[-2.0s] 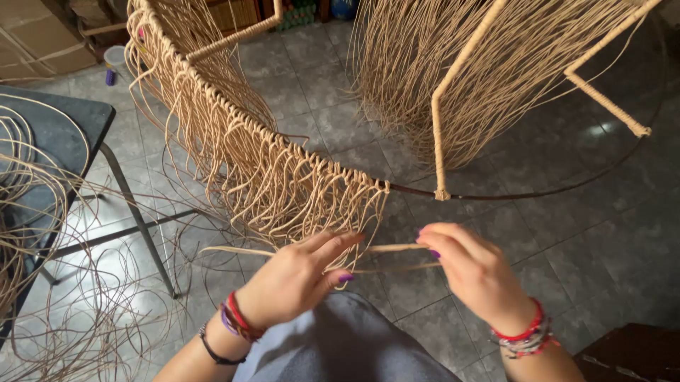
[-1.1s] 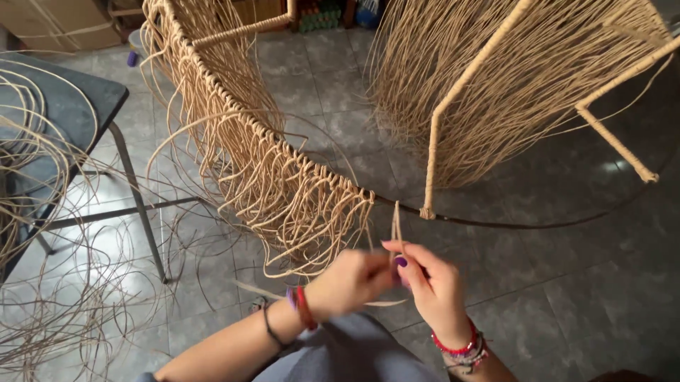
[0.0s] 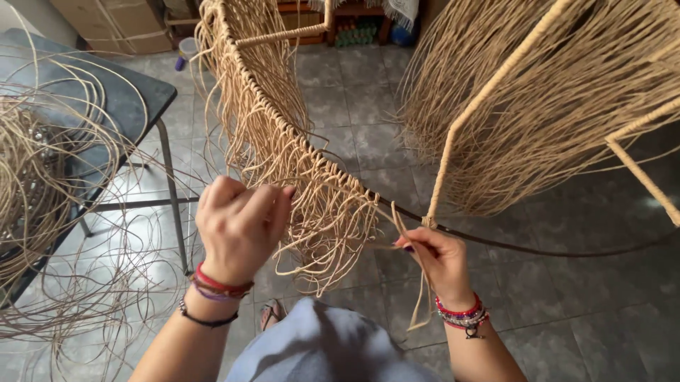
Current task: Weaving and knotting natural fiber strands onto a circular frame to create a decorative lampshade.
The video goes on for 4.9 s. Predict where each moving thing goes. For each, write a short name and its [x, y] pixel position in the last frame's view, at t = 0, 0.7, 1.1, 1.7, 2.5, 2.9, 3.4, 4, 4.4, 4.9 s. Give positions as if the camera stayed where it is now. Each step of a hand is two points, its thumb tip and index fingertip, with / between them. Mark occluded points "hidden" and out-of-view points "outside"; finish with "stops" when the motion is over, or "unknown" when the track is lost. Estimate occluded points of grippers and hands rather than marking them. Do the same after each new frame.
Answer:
round lampshade frame with fiber fringe: [338, 173] [338, 173] [338, 173] [338, 173] [338, 173] [338, 173] [338, 173] [264, 152] [253, 136] [299, 127]
tan fiber strand: [397, 223] [388, 240] [381, 230] [366, 224] [355, 192] [370, 178] [321, 207] [294, 206] [299, 184] [348, 187]
left hand: [288, 192]/[277, 211] [368, 215]/[387, 203] [350, 216]/[370, 197] [354, 226]/[367, 189] [360, 153]/[366, 161] [360, 139]/[368, 144] [309, 195]/[327, 207] [273, 232]/[281, 260] [274, 204]/[299, 214] [345, 260]/[377, 247]
right hand: [406, 241]/[404, 238] [380, 246]/[384, 239] [371, 243]/[371, 236] [375, 245]/[363, 244] [371, 238]/[364, 235] [370, 238]/[359, 241] [363, 249]/[352, 243] [360, 211]/[365, 214] [348, 195]/[355, 201] [376, 185]/[382, 179]

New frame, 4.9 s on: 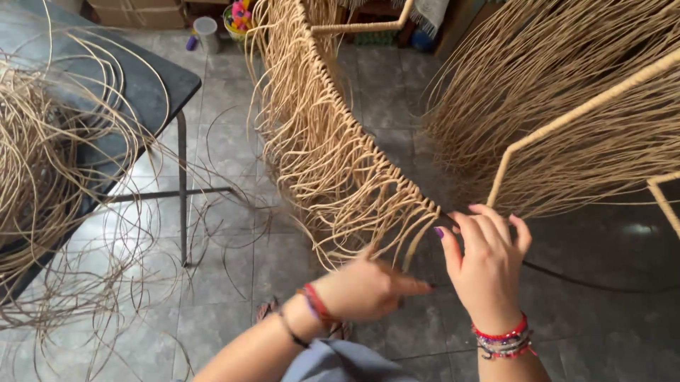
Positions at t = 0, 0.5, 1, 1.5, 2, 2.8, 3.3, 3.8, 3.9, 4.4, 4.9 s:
round lampshade frame with fiber fringe: [395, 175] [396, 181] [419, 203] [411, 203] [416, 195] [424, 117] stops
left hand: [394, 298]/[429, 288] [387, 169]/[380, 158] [421, 219]/[413, 197] [459, 250]/[450, 238] [410, 218]/[411, 164] [174, 210]/[166, 177] outside outside [5, 133]/[3, 112] [168, 177]/[177, 167] [243, 189]/[250, 181]
right hand: [444, 229]/[449, 222] [449, 229]/[448, 229] [476, 248]/[464, 244] [464, 255]/[480, 257] [489, 247]/[497, 240] [177, 222]/[172, 217] [54, 175]/[34, 167] [85, 89]/[65, 84] [102, 84]/[84, 79] [231, 227]/[222, 198] [237, 250]/[236, 225]

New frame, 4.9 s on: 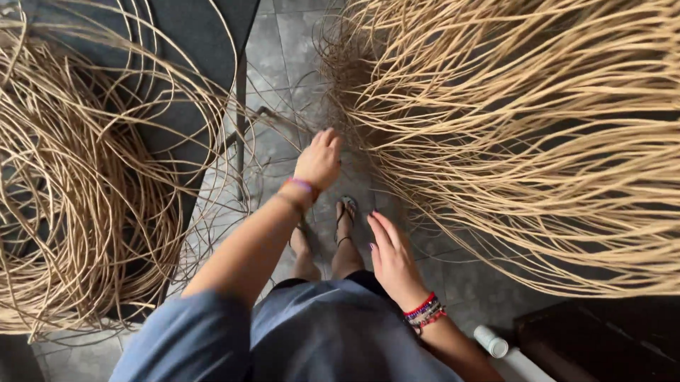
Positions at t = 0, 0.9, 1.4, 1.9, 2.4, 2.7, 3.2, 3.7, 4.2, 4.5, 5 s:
tan fiber strand: hidden [276, 232] [222, 139] [42, 181] outside outside hidden hidden hidden hidden hidden
left hand: [336, 153]/[341, 140] [220, 241]/[219, 249] outside outside outside [7, 230]/outside outside [1, 214]/outside outside outside outside
right hand: [374, 245]/[366, 217] [309, 264]/[303, 263] [296, 193]/[288, 206] [160, 146]/[159, 141] [31, 37]/[7, 21] [46, 72]/outside outside outside outside outside [57, 89]/[85, 112]

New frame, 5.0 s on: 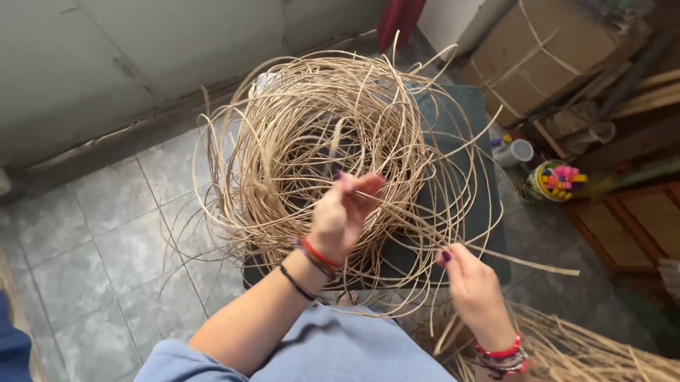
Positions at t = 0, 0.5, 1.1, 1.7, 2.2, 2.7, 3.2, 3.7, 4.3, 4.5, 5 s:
tan fiber strand: [409, 221] [391, 234] [374, 231] [392, 229] [412, 248] [407, 289] [406, 326] outside outside outside outside
left hand: [342, 173]/[359, 189] [354, 196]/[363, 213] [366, 209]/[386, 216] [371, 201]/[391, 211] [375, 201]/[387, 228] [365, 221]/[379, 247] [409, 307]/[405, 327] outside outside outside outside
right hand: [449, 258]/[437, 266] [424, 266]/[410, 259] [384, 241]/[378, 234] [403, 244]/[393, 242] [437, 271]/[424, 282] [435, 338]/[423, 333] [416, 358]/[409, 336] outside outside outside outside

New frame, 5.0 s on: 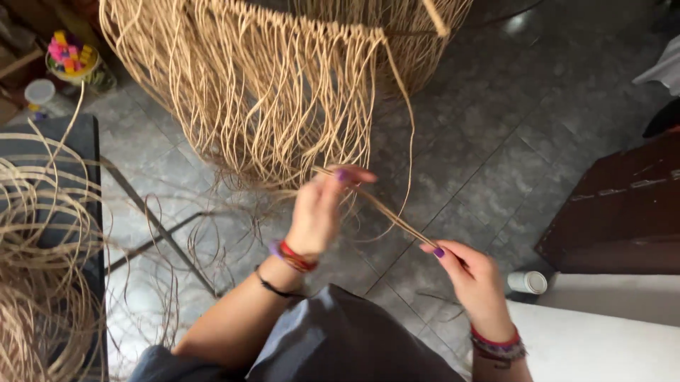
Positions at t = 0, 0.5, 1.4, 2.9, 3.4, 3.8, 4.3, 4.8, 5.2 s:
tan fiber strand: [395, 218] [390, 228] [369, 199] [421, 115] [425, 111] [422, 105] [389, 24] [417, 69] [441, 39]
left hand: [339, 170]/[372, 179] [361, 223]/[365, 224] [326, 216]/[331, 168] [390, 116]/[392, 114] [402, 105]/[400, 109] [391, 132]/[395, 124] [421, 88]/[397, 50] [426, 101]/[424, 115] [428, 23]/[424, 28]
right hand: [438, 251]/[426, 247] [423, 236]/[413, 229] [405, 215]/[405, 212] [452, 114]/[457, 128] [447, 118]/[455, 126] [461, 87]/[451, 91] [420, 17]/[409, 15] [437, 84]/[419, 83] [437, 62]/[437, 56]

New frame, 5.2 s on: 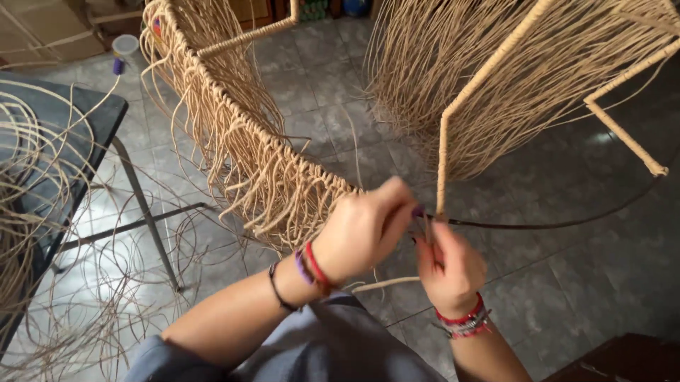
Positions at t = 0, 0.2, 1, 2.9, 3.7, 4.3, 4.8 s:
tan fiber strand: [425, 225] [403, 218] [375, 232] [367, 216] [336, 247] [343, 209] [333, 194]
left hand: [410, 211]/[404, 212] [406, 205]/[405, 171] [346, 229]/[365, 208] [203, 192]/[225, 171] [346, 238]/[367, 208] [354, 176]/[352, 178] [336, 144]/[339, 148]
right hand: [417, 239]/[422, 231] [417, 243]/[413, 232] [378, 246]/[370, 246] [371, 242]/[358, 241] [361, 238]/[343, 241] [362, 237]/[365, 229] [344, 238]/[334, 236]

